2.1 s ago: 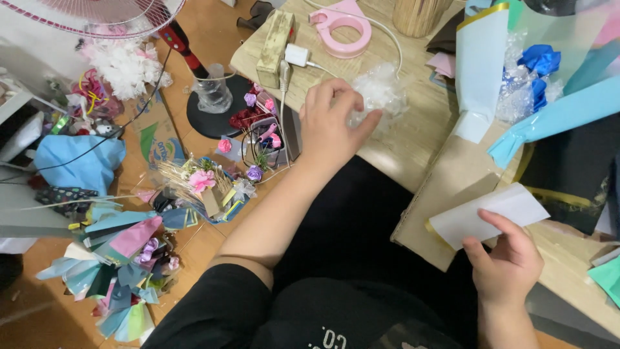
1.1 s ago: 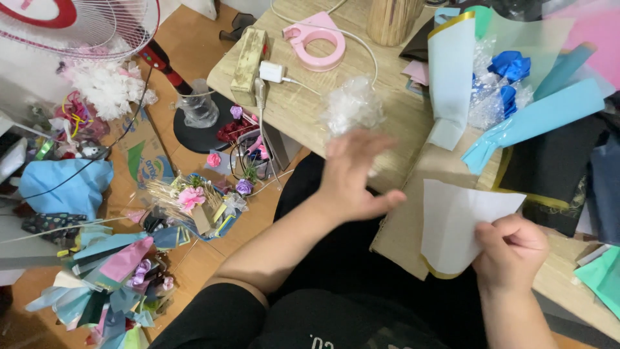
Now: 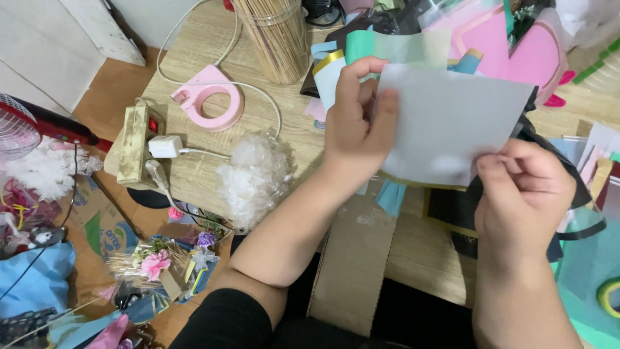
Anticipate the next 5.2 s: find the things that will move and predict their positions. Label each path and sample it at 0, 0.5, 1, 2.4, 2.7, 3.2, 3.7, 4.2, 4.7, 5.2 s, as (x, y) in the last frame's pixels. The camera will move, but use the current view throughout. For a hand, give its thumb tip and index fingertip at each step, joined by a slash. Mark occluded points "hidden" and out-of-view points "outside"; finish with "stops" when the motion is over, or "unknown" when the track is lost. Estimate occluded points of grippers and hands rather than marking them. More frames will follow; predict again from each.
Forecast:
white wrapping sheet with gold edge: (450, 126) (459, 139) (461, 91) (479, 111) (493, 111) (482, 120) (482, 125) (481, 125) (479, 132) (479, 133)
left hand: (388, 94)/(387, 73) (429, 195)/(434, 185) (433, 134)/(431, 114) (454, 162)/(446, 112) (456, 167)/(452, 125) (460, 170)/(452, 115) (462, 176)/(455, 118) (464, 180)/(465, 131) (461, 190)/(470, 134) (463, 194)/(472, 134)
right hand: (487, 156)/(495, 145) (525, 167)/(495, 171) (473, 152)/(501, 139) (469, 158)/(476, 164) (474, 155)/(481, 166) (486, 156)/(491, 167) (508, 157)/(513, 157) (544, 151)/(547, 151) (567, 143)/(570, 148) (572, 140)/(577, 149)

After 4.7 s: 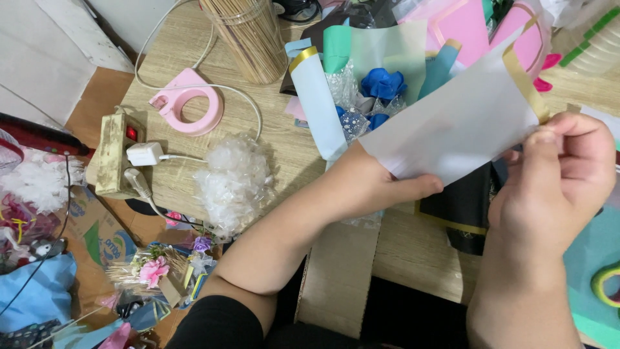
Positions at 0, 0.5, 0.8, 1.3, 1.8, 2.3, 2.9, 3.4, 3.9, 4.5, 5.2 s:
white wrapping sheet with gold edge: (455, 121) (455, 122) (455, 122) (457, 120) (453, 116) (455, 122) (454, 114) (446, 80) (436, 70) (461, 65) (460, 68)
small strip of clear tape: hidden hidden hidden (549, 126) (551, 128) (553, 128) (563, 129) (553, 140) (572, 205) (451, 186) (432, 183)
left hand: (437, 182)/(445, 123) (439, 186)/(447, 123) (438, 187)/(446, 124) (437, 188)/(447, 124) (437, 189)/(450, 120) (438, 189)/(446, 125) (436, 186)/(442, 115) (421, 142)/(410, 102) (399, 123)/(391, 81) (420, 171)/(424, 160) (418, 166)/(425, 175)
right hand: (546, 128)/(549, 133) (552, 125)/(557, 134) (560, 124)/(562, 131) (563, 127)/(570, 128) (567, 124)/(573, 126) (569, 125)/(579, 125) (595, 122)/(593, 126) (567, 142)/(555, 129) (568, 196)/(508, 139) (469, 187)/(475, 102) (447, 186)/(470, 102)

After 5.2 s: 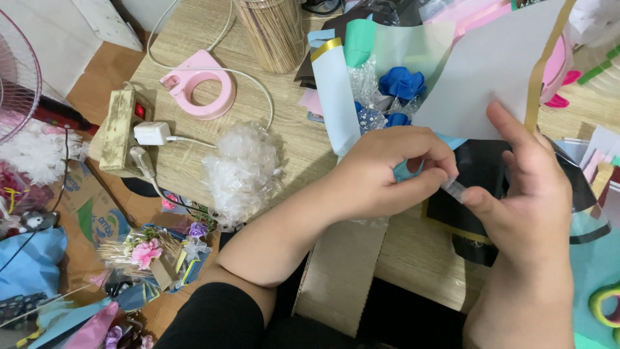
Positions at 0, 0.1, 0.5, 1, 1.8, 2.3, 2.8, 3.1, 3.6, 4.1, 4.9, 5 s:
white wrapping sheet with gold edge: (494, 76) (490, 75) (499, 73) (546, 67) (481, 104) (477, 86) (477, 112) (503, 145) (499, 154) (484, 148) (498, 155) (501, 168)
left hand: (441, 171)/(448, 180) (441, 169)/(450, 177) (435, 153)/(455, 177) (434, 143)/(437, 153) (280, 214)/(265, 201) (227, 182)/(211, 178) (244, 194)/(203, 167) (243, 174)/(206, 160) (470, 169)/(474, 83) (415, 145)/(447, 115) (453, 175)/(452, 165) (409, 171)/(447, 181)
right hand: (469, 194)/(498, 111) (468, 193)/(497, 110) (455, 194)/(503, 108) (482, 196)/(549, 104) (450, 165)/(508, 101) (454, 150)/(528, 135) (498, 159)/(501, 127) (576, 149)/(560, 139) (532, 154)/(568, 150) (531, 157)/(562, 133) (535, 149)/(568, 127) (539, 147)/(564, 125)

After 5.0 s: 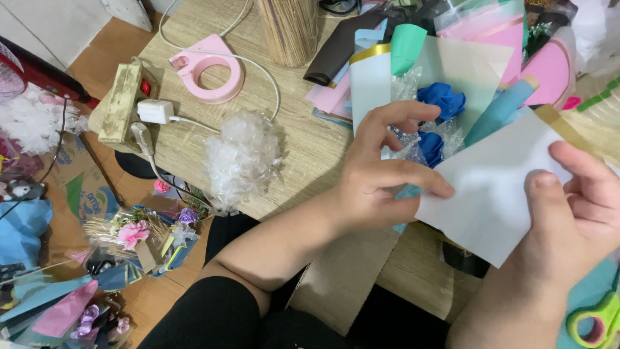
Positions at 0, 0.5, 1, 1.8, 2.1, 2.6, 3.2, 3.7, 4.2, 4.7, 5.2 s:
white wrapping sheet with gold edge: (499, 186) (453, 181) (452, 173) (392, 278) (371, 248) (370, 209) (353, 248) (349, 264) (345, 245) (337, 232) (342, 222)
left hand: (409, 179)/(446, 192) (408, 150)/(394, 151) (405, 144)/(405, 130) (408, 277)/(417, 220) (382, 254)/(378, 246) (372, 234)/(371, 227) (358, 218)/(359, 222) (354, 206)/(356, 212) (345, 190)/(338, 202) (274, 170)/(281, 168) (211, 174)/(213, 170)
right hand: (537, 169)/(564, 150) (500, 173)/(552, 148) (507, 173)/(506, 162) (416, 236)/(409, 227) (388, 212)/(391, 205) (386, 214)/(377, 206) (371, 231)/(358, 224) (372, 222)/(362, 218) (371, 219)/(362, 214) (369, 216)/(364, 211) (375, 212)/(371, 200)

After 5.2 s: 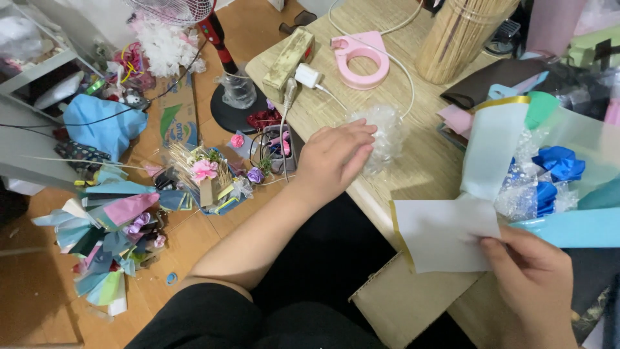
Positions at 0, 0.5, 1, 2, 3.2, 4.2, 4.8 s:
white wrapping sheet with gold edge: (444, 236) (442, 235) (437, 229) (481, 345) outside outside outside
left hand: (370, 146)/(372, 143) (362, 159)/(356, 138) (367, 151)/(373, 130) (445, 314)/(493, 300) outside outside outside
right hand: (485, 240)/(485, 228) (483, 241)/(477, 231) (477, 234)/(475, 223) (517, 324)/(545, 307) outside outside outside

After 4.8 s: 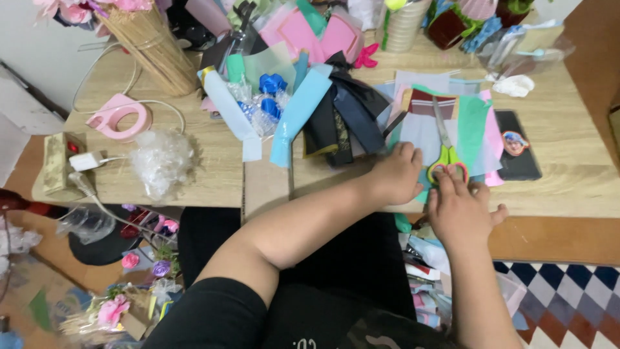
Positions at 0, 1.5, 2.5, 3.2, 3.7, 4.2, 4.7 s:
blue rose bouquet on cardboard backing: (266, 143) (279, 94) (300, 63) (292, 63) (282, 68) stops
green-handled scissors: (448, 157) hidden (375, 124) stops
left hand: (422, 186)/(417, 153) (243, 119)/(225, 90) (251, 85)/(225, 48) (261, 81)/(228, 49) (248, 73)/(213, 46) (245, 70)/(237, 51) (245, 69)/(237, 56)
right hand: (436, 191)/(439, 174) (268, 139)/(285, 99) (281, 80)/(279, 69) (276, 88)/(297, 41) (267, 93)/(290, 47) (260, 93)/(283, 51) (263, 98)/(286, 53)

